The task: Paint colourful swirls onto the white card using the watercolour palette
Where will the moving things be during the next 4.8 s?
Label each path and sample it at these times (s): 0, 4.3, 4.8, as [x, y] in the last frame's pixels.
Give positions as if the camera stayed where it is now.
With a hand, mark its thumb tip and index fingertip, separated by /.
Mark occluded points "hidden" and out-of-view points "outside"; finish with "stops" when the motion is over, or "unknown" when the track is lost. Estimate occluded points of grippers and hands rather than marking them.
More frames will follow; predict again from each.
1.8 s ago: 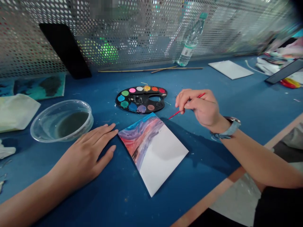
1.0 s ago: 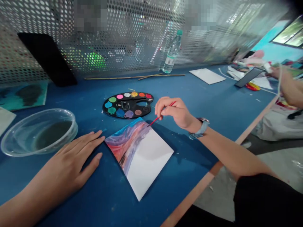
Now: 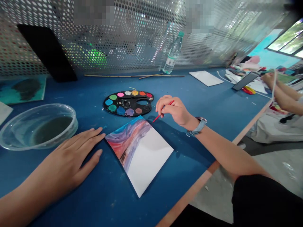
thin red paintbrush: [163, 112] [165, 120] [163, 124]
right hand: [162, 110]/[162, 116] [163, 121]/[161, 127] [160, 124]/[156, 129]

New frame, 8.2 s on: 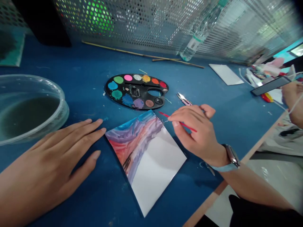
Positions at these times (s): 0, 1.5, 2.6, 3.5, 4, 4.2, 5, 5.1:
thin red paintbrush: [177, 122] [175, 121] [177, 130] [161, 110] [164, 139] [176, 130] [150, 147] [164, 139]
right hand: [175, 122]/[169, 126] [174, 123]/[167, 126] [174, 131]/[169, 137] [160, 110]/[153, 112] [167, 138]/[156, 142] [174, 133]/[165, 137] [158, 148]/[147, 153] [166, 138]/[158, 144]

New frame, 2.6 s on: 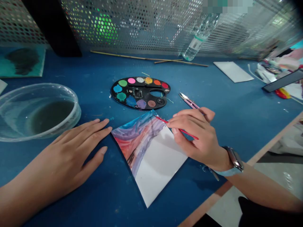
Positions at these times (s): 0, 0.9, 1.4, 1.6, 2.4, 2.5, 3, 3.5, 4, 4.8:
thin red paintbrush: [176, 127] [161, 109] [164, 135] [176, 127] [151, 143] [164, 135] [174, 129] [163, 137] [163, 140] [149, 131]
right hand: [174, 128]/[169, 133] [161, 109]/[154, 111] [167, 135]/[156, 138] [174, 130]/[165, 134] [159, 144]/[148, 149] [166, 135]/[158, 140] [172, 129]/[165, 135] [166, 137]/[157, 143] [168, 139]/[159, 144] [149, 133]/[140, 138]

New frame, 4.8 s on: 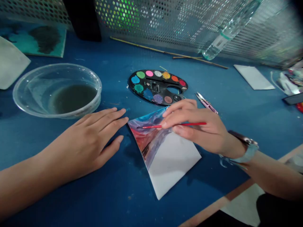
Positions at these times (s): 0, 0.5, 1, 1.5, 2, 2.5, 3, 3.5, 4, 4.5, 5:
thin red paintbrush: [171, 125] [164, 113] [164, 116] [187, 105] [167, 115] [154, 100] [149, 103] [166, 98] [178, 92] [193, 93] [172, 110]
right hand: [171, 127]/[161, 131] [164, 114]/[159, 122] [164, 114]/[161, 123] [188, 102]/[185, 114] [163, 112]/[162, 122] [152, 96]/[152, 105] [151, 102]/[151, 108] [152, 93]/[166, 105] [171, 90]/[181, 98] [185, 90]/[195, 102] [169, 109]/[165, 119]

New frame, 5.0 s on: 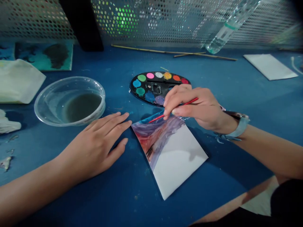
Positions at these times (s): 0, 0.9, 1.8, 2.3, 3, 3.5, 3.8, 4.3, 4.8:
thin red paintbrush: [172, 112] [161, 113] [182, 102] [179, 108] [169, 92] [167, 109] [187, 98] [196, 95] [212, 82]
right hand: [169, 112]/[166, 121] [160, 110]/[160, 120] [178, 100]/[181, 113] [176, 104]/[177, 117] [169, 91]/[164, 97] [168, 109]/[163, 118] [184, 97]/[180, 107] [192, 94]/[188, 105] [208, 82]/[199, 90]

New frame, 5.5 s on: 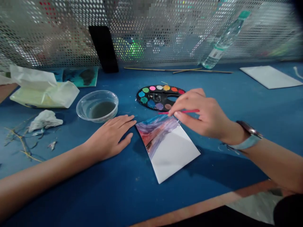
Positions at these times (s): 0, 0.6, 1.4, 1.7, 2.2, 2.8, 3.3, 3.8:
thin red paintbrush: [178, 112] [178, 98] [204, 92] [199, 94] [201, 102] [178, 157] [182, 149] [189, 144]
right hand: [176, 114]/[171, 119] [176, 98]/[171, 101] [202, 87]/[200, 93] [200, 91]/[197, 94] [200, 103]/[195, 106] [181, 161]/[171, 165] [182, 149]/[173, 150] [190, 146]/[179, 145]

